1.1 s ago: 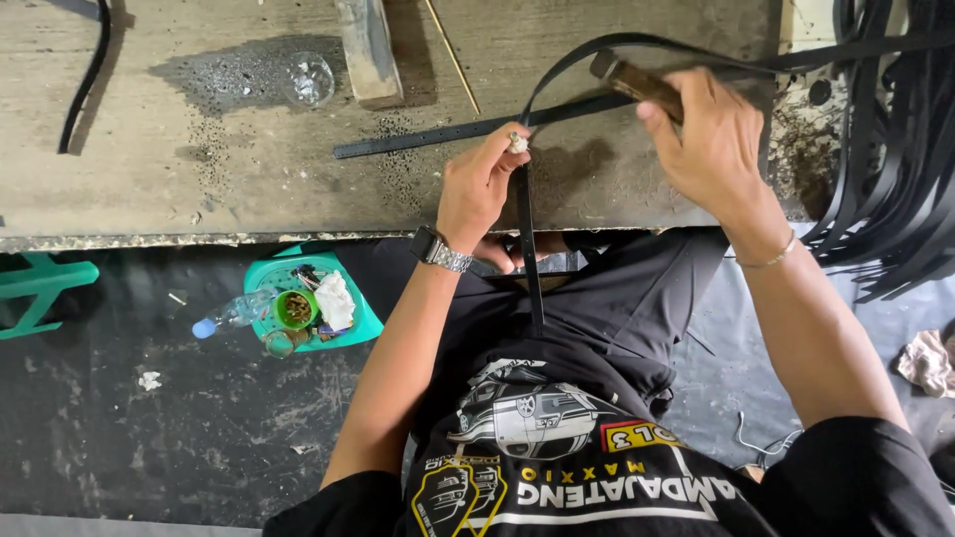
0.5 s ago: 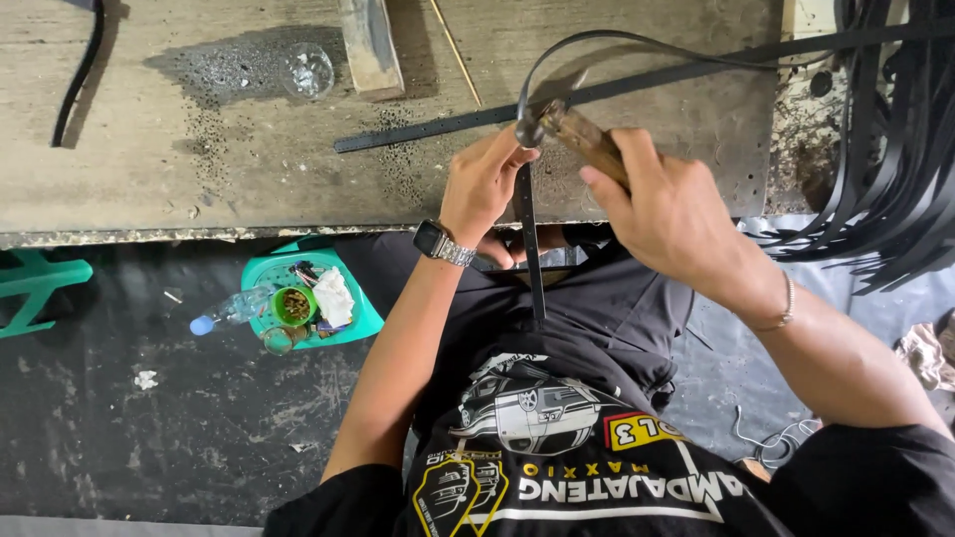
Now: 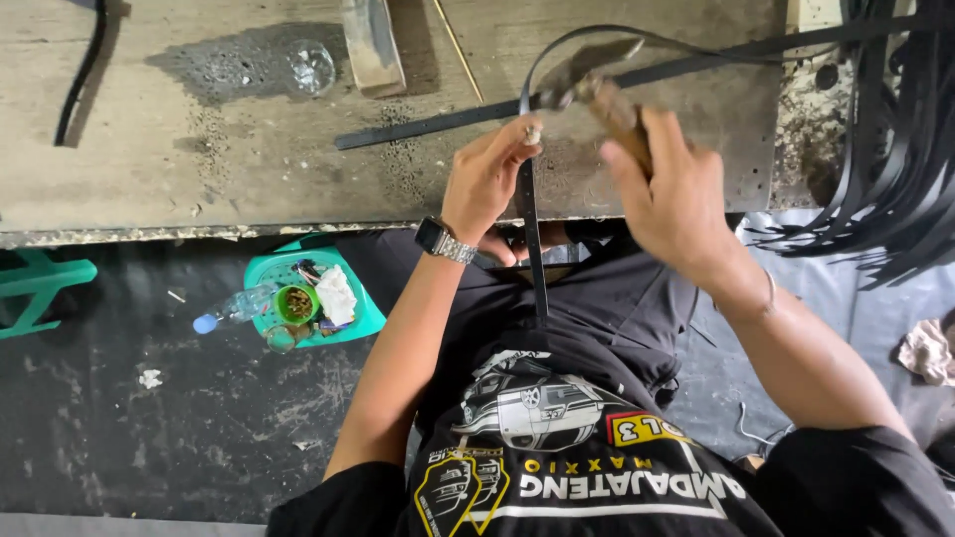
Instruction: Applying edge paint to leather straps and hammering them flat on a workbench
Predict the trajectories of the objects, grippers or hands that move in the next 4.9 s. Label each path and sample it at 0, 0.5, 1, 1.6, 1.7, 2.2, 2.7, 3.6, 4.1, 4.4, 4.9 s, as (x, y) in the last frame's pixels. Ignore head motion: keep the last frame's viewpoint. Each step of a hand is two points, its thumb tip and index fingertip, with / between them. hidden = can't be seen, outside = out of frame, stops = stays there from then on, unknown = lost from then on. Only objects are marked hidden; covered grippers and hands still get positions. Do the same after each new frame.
wooden-handled hammer: (615, 113) (651, 73) (651, 73) (651, 73) (651, 73) (651, 73) (650, 70) (616, 137) (643, 74) (660, 74) (660, 74)
metal hole punch with white wrapped top: (531, 136) (526, 138) (478, 114) (507, 127) (508, 127) (515, 131) (524, 133) (531, 139) (527, 133) (524, 130) (467, 109)
left hand: (531, 151)/(540, 127) (529, 143)/(535, 129) (470, 108)/(475, 96) (510, 127)/(511, 112) (513, 128)/(513, 112) (523, 134)/(522, 119) (529, 142)/(530, 124) (532, 145)/(537, 123) (526, 142)/(535, 124) (533, 139)/(531, 121) (457, 102)/(461, 92)
right hand: (611, 147)/(632, 118) (543, 162)/(544, 121) (522, 193)/(524, 132) (526, 200)/(519, 136) (526, 200)/(520, 136) (526, 201)/(530, 134) (648, 88)/(669, 65) (604, 179)/(632, 152) (649, 95)/(669, 77) (570, 131)/(576, 94) (516, 172)/(528, 91)

